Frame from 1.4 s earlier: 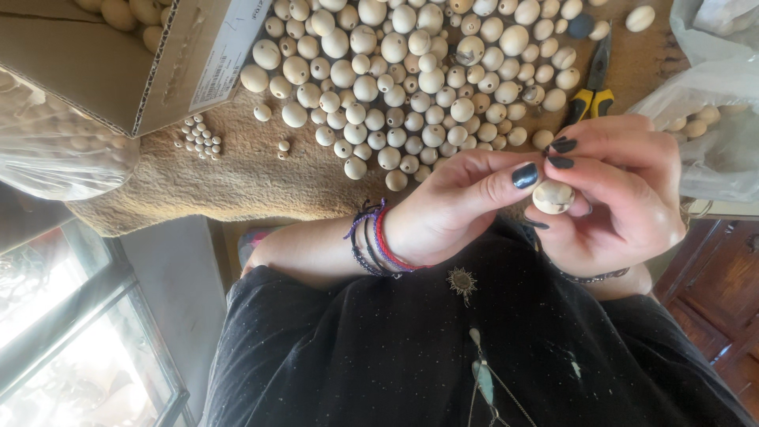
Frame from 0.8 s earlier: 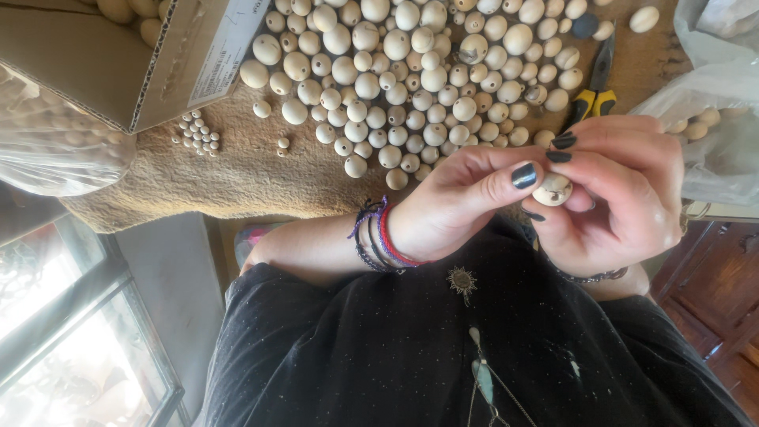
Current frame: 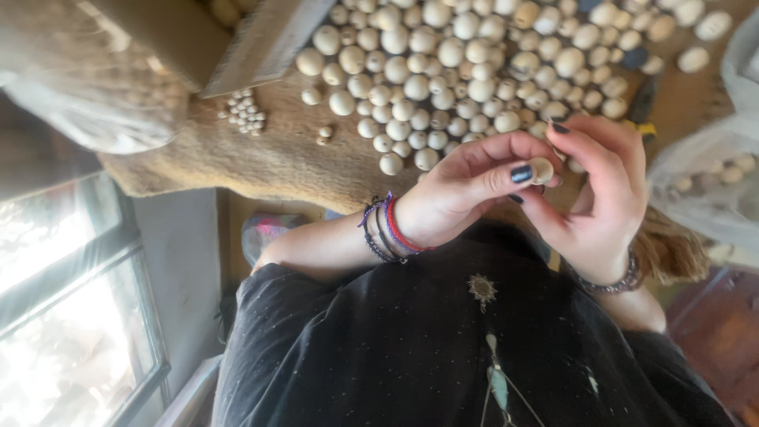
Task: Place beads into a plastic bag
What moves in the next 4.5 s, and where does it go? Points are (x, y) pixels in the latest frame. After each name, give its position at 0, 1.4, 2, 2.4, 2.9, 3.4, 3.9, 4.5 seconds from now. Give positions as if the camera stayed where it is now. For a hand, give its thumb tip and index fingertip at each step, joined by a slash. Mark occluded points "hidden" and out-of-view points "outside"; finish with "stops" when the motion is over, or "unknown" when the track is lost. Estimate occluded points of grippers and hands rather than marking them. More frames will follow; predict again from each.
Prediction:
wooden bead with dark marks: (540, 171) (515, 156) (565, 164) (593, 150) (621, 136) (647, 135) (652, 141) hidden
pale round wooden bead: hidden hidden (511, 145) (536, 149) (626, 156) (649, 154) (653, 161) (611, 166)
pale round wooden bead: hidden hidden hidden hidden hidden hidden (610, 59) (630, 146)
left hand: (526, 175)/(553, 164) (355, 98)/(357, 84) (492, 159)/(522, 133) (527, 157)/(539, 134) (554, 24)/(569, 11) (570, 3)/(563, 25) (604, 60)/(614, 58) (627, 167)/(655, 131)
right hand: (523, 180)/(560, 136) (501, 154)/(507, 132) (549, 172)/(560, 136) (572, 138)/(535, 111) (642, 127)/(630, 118) (670, 128)/(657, 116) (677, 132)/(659, 122) (597, 146)/(602, 128)

